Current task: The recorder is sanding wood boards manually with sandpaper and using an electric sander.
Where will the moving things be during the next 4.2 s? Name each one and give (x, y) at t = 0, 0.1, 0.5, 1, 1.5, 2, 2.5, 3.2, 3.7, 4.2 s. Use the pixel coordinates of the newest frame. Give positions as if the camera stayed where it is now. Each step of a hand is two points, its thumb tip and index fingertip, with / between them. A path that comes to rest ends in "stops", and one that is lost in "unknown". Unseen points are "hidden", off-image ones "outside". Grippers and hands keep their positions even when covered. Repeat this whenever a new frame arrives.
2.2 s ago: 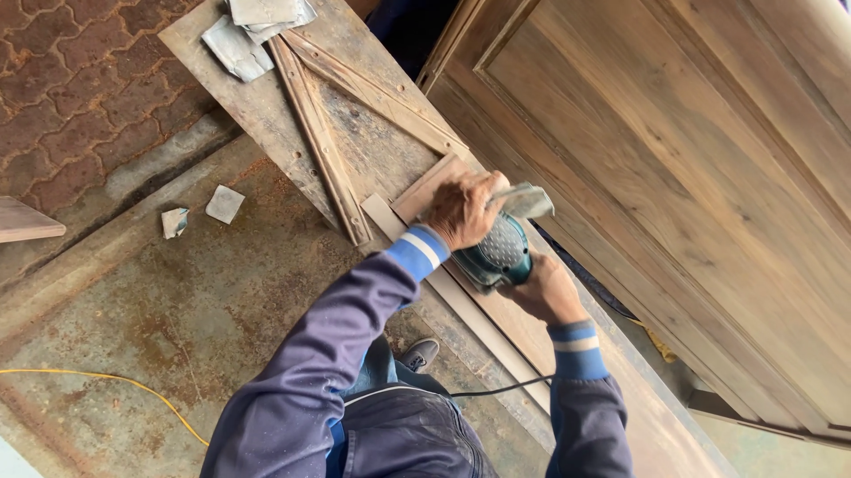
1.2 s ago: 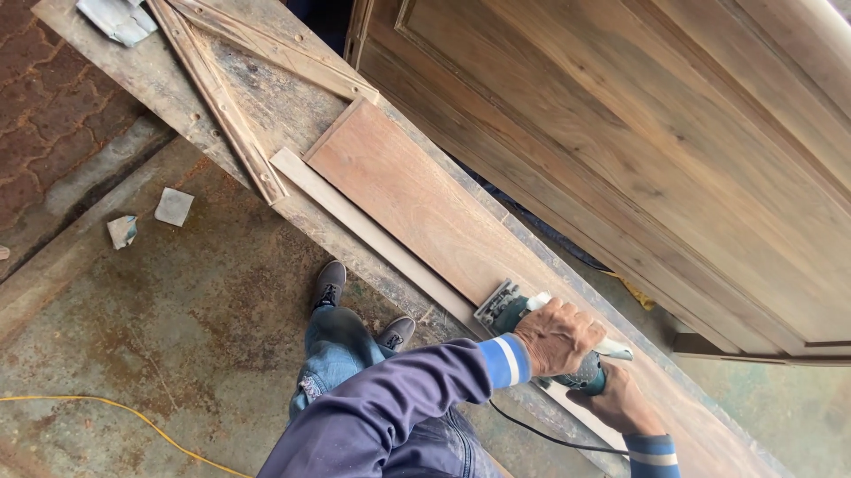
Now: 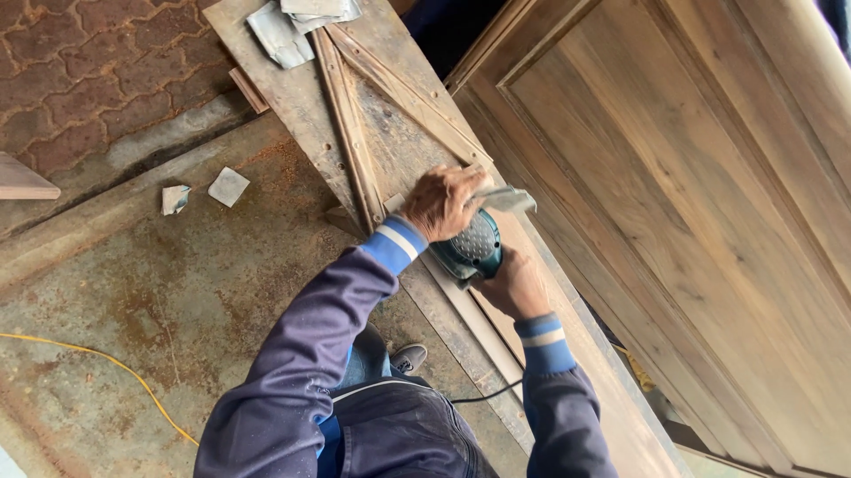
teal electric sander: (463, 240) (454, 221) (449, 215) (531, 330) (584, 360) (521, 287) (472, 206) (490, 209) (537, 193) (564, 229)
folded grey sandpaper sheet: (505, 199) (493, 177) (483, 170) (573, 306) (642, 349) (572, 260) (507, 156) (529, 159) (580, 147) (612, 192)
left hand: (484, 199)/(484, 183) (470, 176)/(470, 158) (461, 166)/(456, 156) (554, 304)/(553, 293) (618, 345)/(619, 334) (554, 257)/(550, 244) (489, 152)/(481, 140) (508, 155)/(502, 146) (562, 146)/(562, 125) (594, 188)/(592, 173)
right hand: (468, 278)/(482, 260) (459, 258)/(472, 242) (457, 255)/(469, 236) (544, 380)/(554, 366) (589, 410)/(603, 402) (532, 335)/(546, 319) (480, 246)/(494, 234) (503, 248)/(515, 228) (546, 238)/(555, 222) (568, 275)/(575, 261)

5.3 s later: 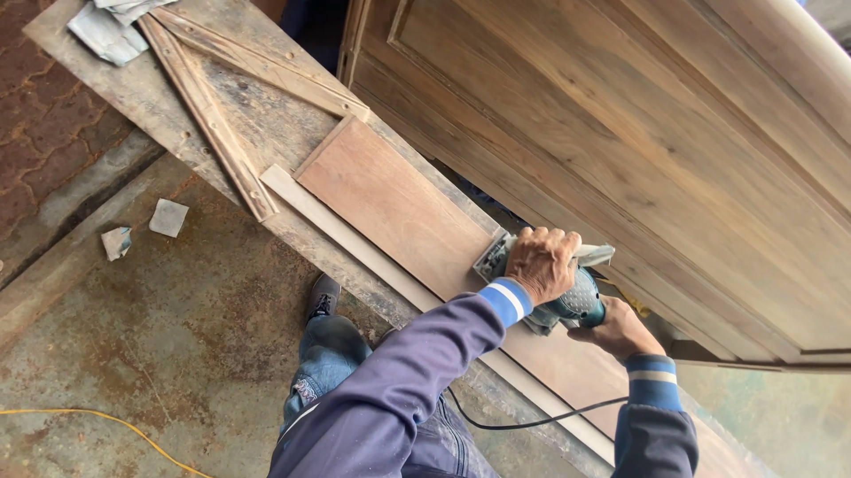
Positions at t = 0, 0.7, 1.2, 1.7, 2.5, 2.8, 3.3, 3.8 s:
teal electric sander: (552, 288) (579, 306) (524, 270) (465, 225) (359, 142) (378, 161) (458, 235) (562, 336)
folded grey sandpaper sheet: (592, 255) (628, 271) (564, 228) (499, 177) (376, 71) (398, 96) (488, 183) (608, 302)
left hand: (576, 256)/(570, 245) (606, 271)/(601, 267) (547, 231)/(540, 222) (484, 176)/(474, 171) (359, 60)/(348, 65) (381, 87)/(371, 88) (473, 184)/(464, 177) (588, 301)/(584, 292)
right hand: (573, 336)/(580, 318) (597, 353)/(605, 338) (546, 313)/(552, 296) (484, 268)/(494, 251) (380, 183)/(391, 158) (395, 200)/(409, 177) (477, 277)/(485, 258) (579, 380)/(589, 362)

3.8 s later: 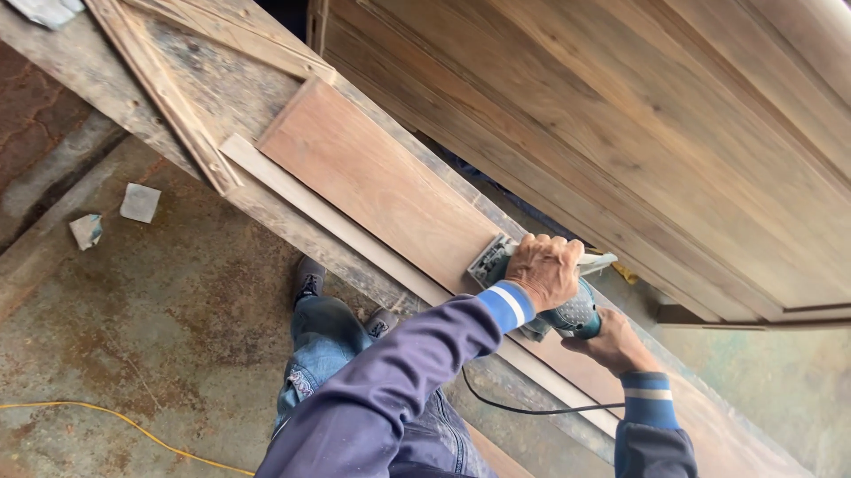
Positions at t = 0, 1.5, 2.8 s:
teal electric sander: (549, 300) (473, 238) (331, 162)
folded grey sandpaper sheet: (594, 263) (504, 194) (351, 96)
left hand: (574, 263)/(570, 254) (485, 196)/(479, 185) (330, 84)/(322, 77)
right hand: (567, 343)/(577, 326) (490, 281)/(506, 263) (349, 203)/(370, 185)

